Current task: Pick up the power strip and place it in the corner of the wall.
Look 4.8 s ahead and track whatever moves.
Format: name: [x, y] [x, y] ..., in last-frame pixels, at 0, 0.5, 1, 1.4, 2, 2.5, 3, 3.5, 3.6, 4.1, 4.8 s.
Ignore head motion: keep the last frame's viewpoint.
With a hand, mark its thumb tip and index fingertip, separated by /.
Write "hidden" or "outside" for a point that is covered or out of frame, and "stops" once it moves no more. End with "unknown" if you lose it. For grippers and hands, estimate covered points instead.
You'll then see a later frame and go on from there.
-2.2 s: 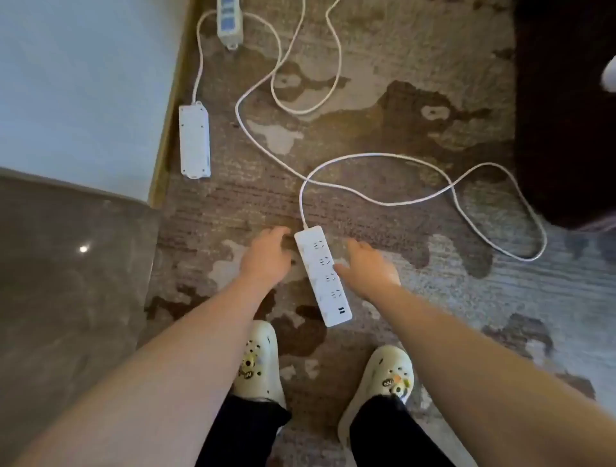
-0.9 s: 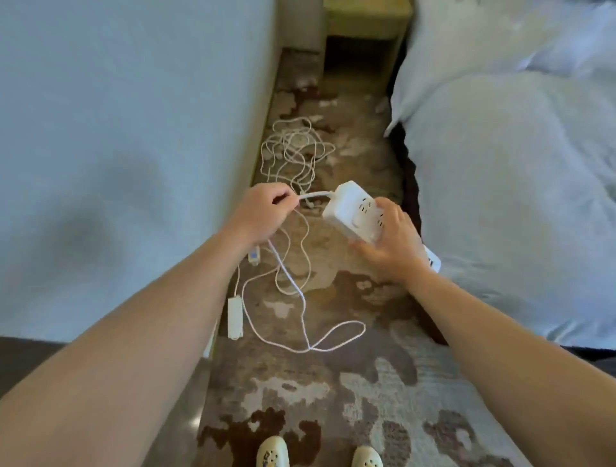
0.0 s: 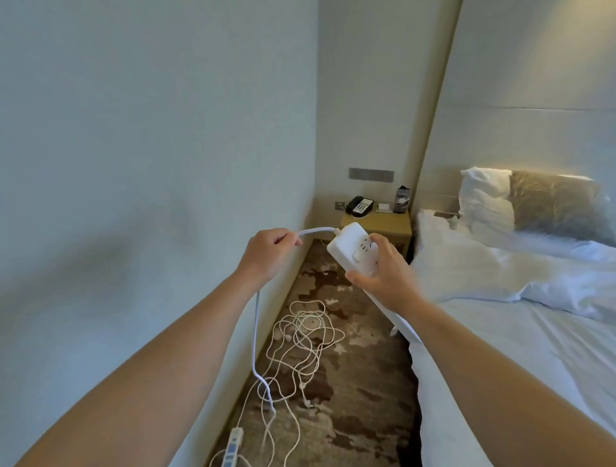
white power strip: [364, 258] [367, 170] [379, 136] [353, 150] [328, 141] [320, 153] [319, 184] [322, 240] [321, 247] [313, 259] [310, 259]
long white power strip cable: [257, 313] [305, 229] [321, 179] [305, 192] [290, 190] [299, 159] [298, 204] [306, 273] [305, 279] [300, 287] [299, 282]
left hand: [292, 234]/[302, 247] [318, 150]/[325, 159] [337, 120]/[344, 126] [319, 141]/[324, 145] [305, 154]/[308, 155] [309, 144]/[312, 145] [303, 188]/[307, 188] [309, 262]/[310, 266] [308, 268]/[309, 272] [303, 277]/[304, 280] [302, 276]/[303, 280]
right hand: [347, 272]/[367, 235] [350, 168]/[365, 150] [367, 131]/[377, 117] [344, 149]/[346, 137] [324, 148]/[317, 138] [318, 158]/[313, 148] [316, 190]/[309, 183] [321, 249]/[311, 246] [321, 256]/[311, 253] [314, 267]/[304, 265] [309, 270]/[305, 264]

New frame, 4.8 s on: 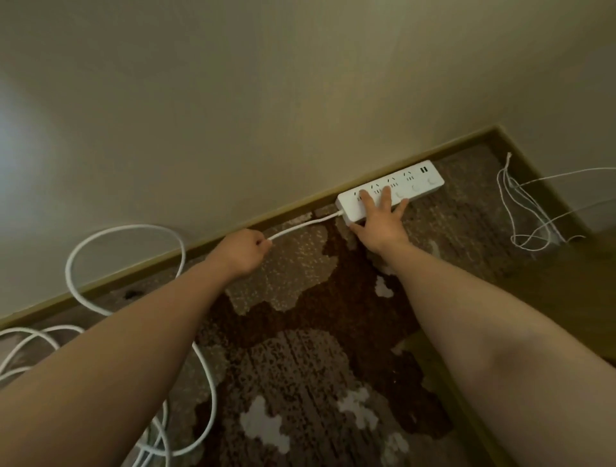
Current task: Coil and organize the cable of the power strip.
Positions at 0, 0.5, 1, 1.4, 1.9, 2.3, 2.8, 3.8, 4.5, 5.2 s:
white power strip: [391, 191] [388, 220] stops
long white power strip cable: [286, 231] [284, 238] [213, 230] [144, 194] [150, 186] outside [193, 101] [234, 174] [203, 190] [366, 116]
left hand: [270, 239]/[264, 256] [264, 252]/[267, 260] [161, 250]/[154, 247] [38, 218]/[51, 233] [73, 233]/[91, 262] [88, 129]/[120, 168] [162, 202]/[183, 227] [149, 154]/[177, 185] [106, 149]/[139, 189] [153, 260]/[161, 280]
right hand: [351, 223]/[362, 192] [315, 234]/[304, 208] [277, 224]/[278, 222] [245, 190]/[246, 204] [237, 157]/[236, 186] [228, 117]/[210, 144] [228, 140]/[187, 145] [249, 150]/[229, 176] [250, 197]/[244, 214] [375, 107]/[358, 118]

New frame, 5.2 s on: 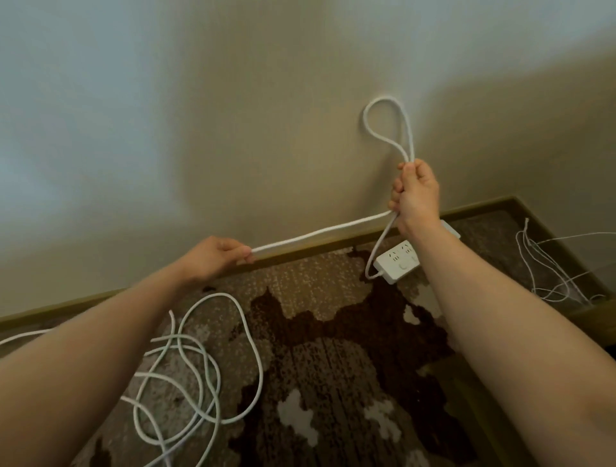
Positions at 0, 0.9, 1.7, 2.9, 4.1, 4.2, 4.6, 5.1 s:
long white power strip cable: [404, 168] [415, 172] [347, 221] [385, 208] [371, 216] [370, 217] [385, 210] [396, 204]
left hand: [250, 248]/[253, 262] [246, 275]/[250, 283] [331, 226]/[326, 235] [315, 217]/[320, 233] [358, 241]/[366, 256] [358, 241]/[365, 255] [332, 272]/[341, 278] [301, 294]/[306, 306]
right hand: [410, 166]/[399, 171] [420, 163]/[412, 175] [346, 208]/[341, 219] [395, 204]/[380, 222] [351, 225]/[357, 228] [350, 227]/[356, 230] [378, 210]/[374, 220] [391, 198]/[387, 206]

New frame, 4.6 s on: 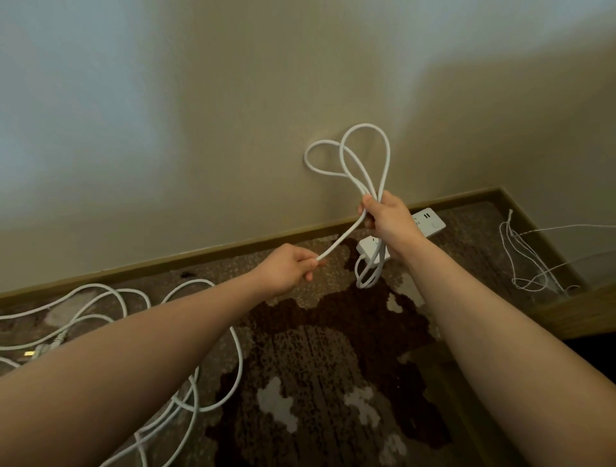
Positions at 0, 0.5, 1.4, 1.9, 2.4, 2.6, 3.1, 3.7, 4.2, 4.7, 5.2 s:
long white power strip cable: [372, 195] [382, 189] [402, 180] [364, 188] [342, 208] [342, 213] [346, 214] [350, 200] [372, 196] [412, 180] [408, 185]
left hand: [315, 258]/[324, 264] [282, 280]/[288, 293] [249, 287]/[254, 295] [342, 243]/[339, 251] [325, 217]/[316, 228] [314, 221]/[310, 234] [297, 212]/[300, 225] [275, 170]/[277, 185] [221, 239]/[225, 251] [252, 222]/[258, 237] [337, 170]/[346, 191]
right hand: [364, 195]/[360, 206] [377, 182]/[374, 191] [399, 169]/[394, 177] [358, 180]/[356, 188] [334, 201]/[329, 208] [332, 207]/[327, 211] [335, 204]/[333, 211] [323, 201]/[341, 215] [359, 180]/[365, 205] [412, 163]/[406, 187] [407, 171]/[399, 191]

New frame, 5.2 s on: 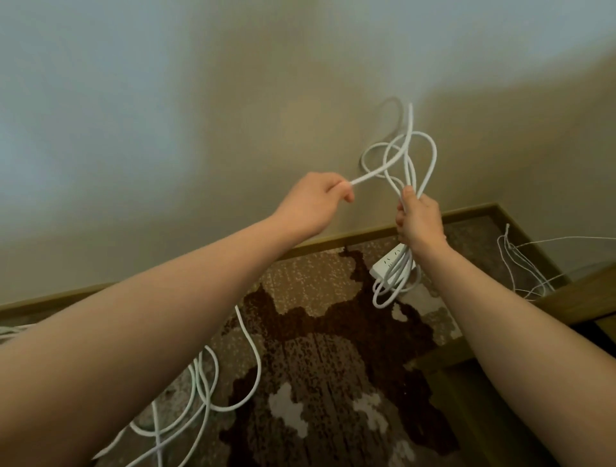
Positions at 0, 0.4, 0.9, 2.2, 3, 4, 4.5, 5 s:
long white power strip cable: [409, 197] [382, 218] [379, 220] [390, 209] [387, 207] [357, 229] [353, 229] [349, 201]
left hand: [347, 184]/[355, 203] [334, 237]/[340, 260] [342, 258]/[353, 270] [291, 248]/[291, 261] [332, 241]/[332, 255] [318, 244]/[317, 260] [288, 235]/[281, 252] [272, 122]/[264, 145]
right hand: [408, 186]/[401, 204] [369, 209]/[369, 214] [363, 211]/[362, 226] [380, 197]/[380, 208] [372, 194]/[372, 206] [343, 218]/[346, 229] [332, 225]/[342, 241] [335, 189]/[342, 213]

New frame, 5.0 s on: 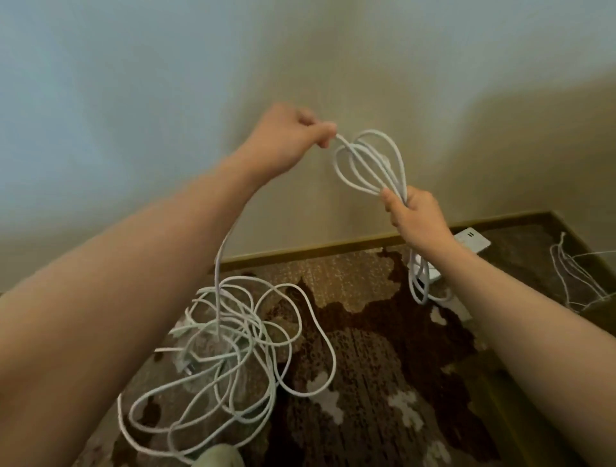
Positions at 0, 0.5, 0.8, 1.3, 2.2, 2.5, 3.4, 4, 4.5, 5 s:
long white power strip cable: [398, 200] [442, 206] [450, 200] [480, 212] [433, 219] [428, 221] [451, 214] [445, 223] [452, 218] [447, 215]
left hand: [332, 126]/[323, 147] [295, 180]/[300, 200] [326, 78]/[337, 106] [314, 220]/[318, 231] [396, 242]/[405, 262] [407, 242]/[411, 264] [351, 255]/[351, 269] [332, 270]/[331, 283] [351, 176]/[355, 196] [332, 263]/[329, 273]
right hand: [384, 189]/[389, 212] [424, 191]/[425, 212] [435, 185]/[432, 207] [471, 194]/[463, 211] [419, 204]/[413, 209] [412, 212]/[404, 207] [438, 204]/[434, 202] [437, 200]/[426, 220] [446, 197]/[436, 216] [434, 198]/[427, 202]

